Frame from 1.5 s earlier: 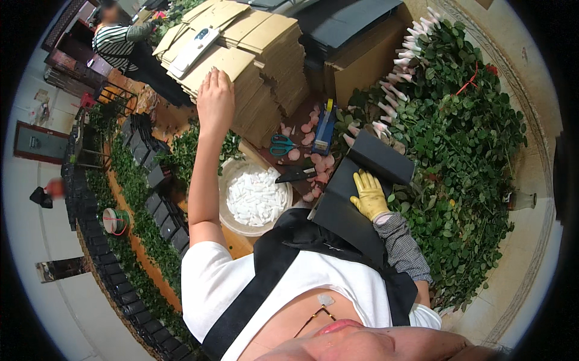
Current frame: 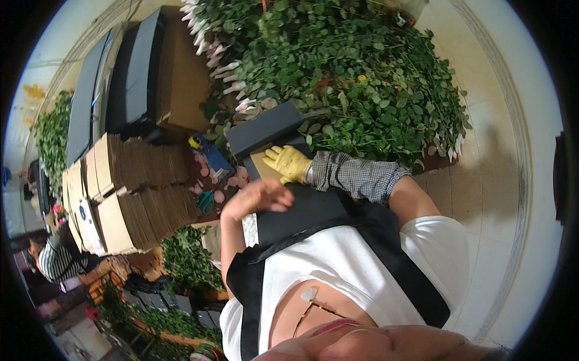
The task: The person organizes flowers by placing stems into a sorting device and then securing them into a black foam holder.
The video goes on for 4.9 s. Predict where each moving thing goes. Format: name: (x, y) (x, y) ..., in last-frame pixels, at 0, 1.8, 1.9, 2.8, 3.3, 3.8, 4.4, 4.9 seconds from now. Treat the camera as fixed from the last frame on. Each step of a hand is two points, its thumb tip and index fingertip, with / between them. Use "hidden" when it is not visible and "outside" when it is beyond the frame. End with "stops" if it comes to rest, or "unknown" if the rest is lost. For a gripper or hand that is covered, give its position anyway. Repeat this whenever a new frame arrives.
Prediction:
black corrugated wrapping sheet: (299, 203) (293, 192) stops
leafy rose with netted bud: hidden (400, 50) (431, 58) hidden hidden hidden hidden hidden
leafy rose with netted bud: hidden hidden hidden (275, 49) (321, 64) (326, 165) (331, 162) hidden
leafy rose with netted bud: hidden hidden hidden hidden hidden (327, 114) (333, 98) (327, 158)
left hand: (260, 191)/(284, 187) (281, 181)/(278, 182) (281, 182)/(278, 182) (284, 189)/(280, 185) (290, 183)/(280, 170) (279, 189)/(278, 180) (281, 187)/(276, 176) (273, 184)/(274, 176)
right hand: (283, 179)/(269, 159) (452, 98)/(457, 85) (461, 120)/(471, 113) (306, 43)/(298, 34) (370, 66)/(355, 55) (355, 151)/(350, 133) (363, 124)/(362, 115) (341, 159)/(335, 157)

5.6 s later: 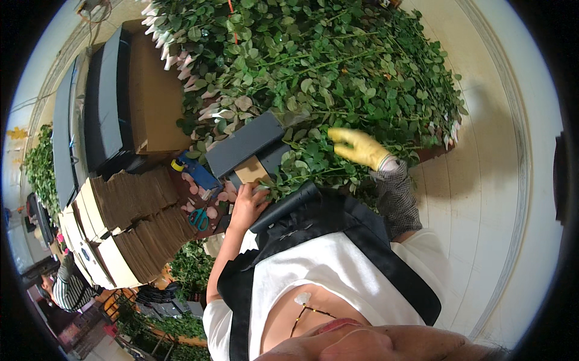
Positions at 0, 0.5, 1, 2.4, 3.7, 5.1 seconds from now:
leafy roses with netted buds: hidden (283, 69) (296, 100) (449, 142) (328, 158) (313, 158)
left hand: (265, 204)/(265, 192) (267, 204)/(268, 193) (268, 205)/(264, 186) (258, 193)/(260, 177) (257, 195)/(253, 177) (266, 198)/(258, 180)
right hand: (335, 146)/(330, 128) (293, 64)/(290, 64) (362, 71)/(341, 59) (466, 146)/(466, 132) (362, 160)/(356, 142) (295, 99)/(283, 85)

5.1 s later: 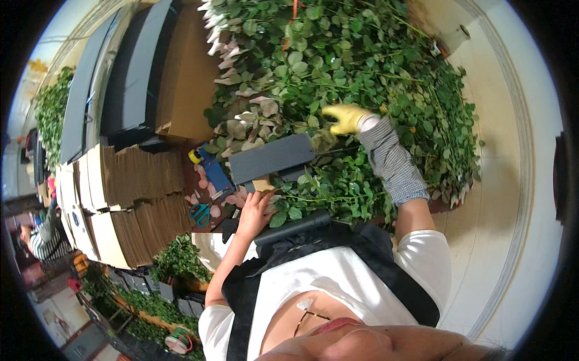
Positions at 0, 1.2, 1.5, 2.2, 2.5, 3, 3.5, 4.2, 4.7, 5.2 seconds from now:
leafy rose with netted bud: hidden hidden hidden (263, 69) (382, 81) hidden hidden hidden hidden hidden
leafy rose with netted bud: hidden hidden hidden hidden hidden (323, 76) (318, 57) (319, 181) (322, 177) (306, 173)
right hand: (330, 124)/(322, 106) (383, 181)/(378, 174) (387, 169)/(386, 156) (311, 68)/(302, 63) (412, 100)/(404, 88) (332, 80)/(332, 74) (343, 57)/(341, 53) (350, 184)/(349, 173) (341, 184)/(340, 169) (340, 188)/(336, 176)

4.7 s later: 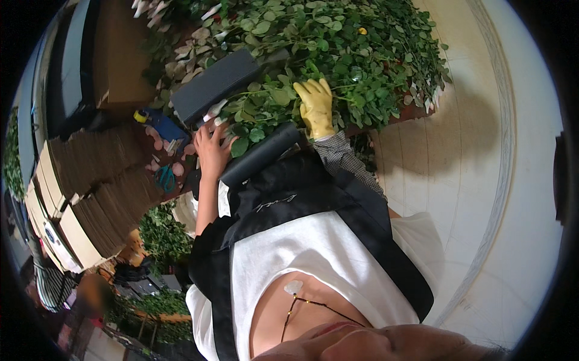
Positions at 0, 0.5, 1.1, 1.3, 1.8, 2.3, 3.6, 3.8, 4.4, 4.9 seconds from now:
leafy rose with netted bud: (276, 92) (257, 92) (257, 92) (257, 92) hidden hidden hidden hidden hidden hidden
white mesh bud sleeves: hidden (168, 148) (168, 148) (179, 161) (192, 153) (196, 144) (208, 128) (211, 126) (181, 216) hidden
left hand: (234, 137)/(224, 124) (240, 137)/(230, 121) (233, 152)/(231, 156) (234, 154)/(233, 155) (228, 141)/(224, 145) (223, 131)/(219, 141) (217, 119)/(212, 121) (217, 115)/(215, 118) (196, 216)/(181, 225) (268, 146)/(257, 141)
right hand: (301, 99)/(296, 84) (301, 103)/(293, 93) (236, 150)/(220, 147) (256, 141)/(255, 134) (249, 130)/(254, 124) (237, 131)/(233, 121) (237, 107)/(243, 100) (241, 102)/(247, 99) (236, 124)/(235, 116) (253, 133)/(249, 127)

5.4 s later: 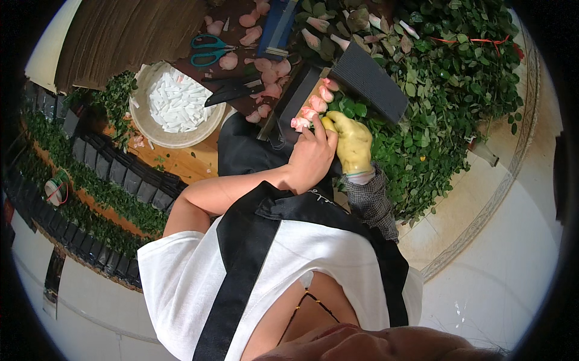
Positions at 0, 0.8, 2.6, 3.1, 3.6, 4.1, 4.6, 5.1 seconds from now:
black corrugated wrapping sheet: (285, 137) (285, 137) (285, 137) (297, 139) (305, 139) (321, 105) (305, 103) (293, 113)
left hand: (321, 145)/(316, 135) (323, 132)/(319, 121) (315, 114)/(316, 98) (317, 111)/(321, 93) (330, 108)/(327, 90) (286, 68)/(293, 49) unknown
right hand: (327, 121)/(331, 114) (335, 112)/(340, 98) (335, 101)/(336, 90) (317, 175)/(311, 159) (323, 178)/(327, 164) (331, 129)/(344, 96) (321, 112)/(328, 83) (315, 100)/(318, 80)

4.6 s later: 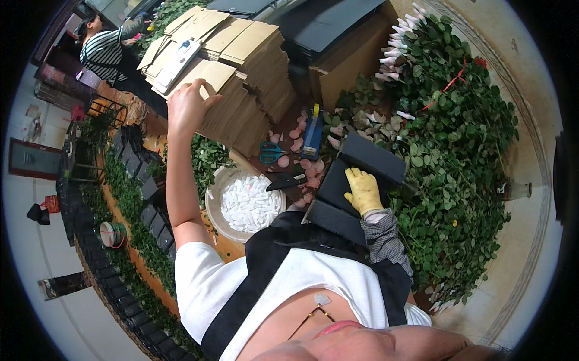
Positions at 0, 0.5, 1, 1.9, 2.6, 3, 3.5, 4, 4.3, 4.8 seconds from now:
brown cardboard strip: (212, 75) (328, 182) (334, 189) (364, 185) (354, 180) stops
black corrugated wrapping sheet: (339, 194) (333, 206) (324, 215) (371, 198) stops
leafy rose with netted bud: hidden hidden (444, 167) (456, 173) (379, 235) (371, 231) (367, 230) (368, 229) (365, 224) (369, 230)
leafy roses with netted buds: hidden hidden hidden hidden hidden hidden (424, 126) (445, 176) (415, 194) (487, 169)
left hand: (218, 97)/(200, 82) (328, 172)/(330, 180) (333, 171)/(325, 170) (335, 215)/(348, 202) (334, 198)/(332, 197) (328, 207)/(332, 200) (326, 210)/(332, 203) (330, 205)/(334, 197) (331, 205)/(334, 198) (336, 204)/(338, 199)
right hand: (348, 195)/(349, 171) (345, 188)/(345, 173) (338, 195)/(344, 177) (463, 174)/(466, 172) (381, 244)/(383, 239) (433, 183)/(438, 169) (440, 135)/(440, 130) (464, 207)/(466, 193) (435, 228)/(440, 207) (513, 184)/(522, 168)

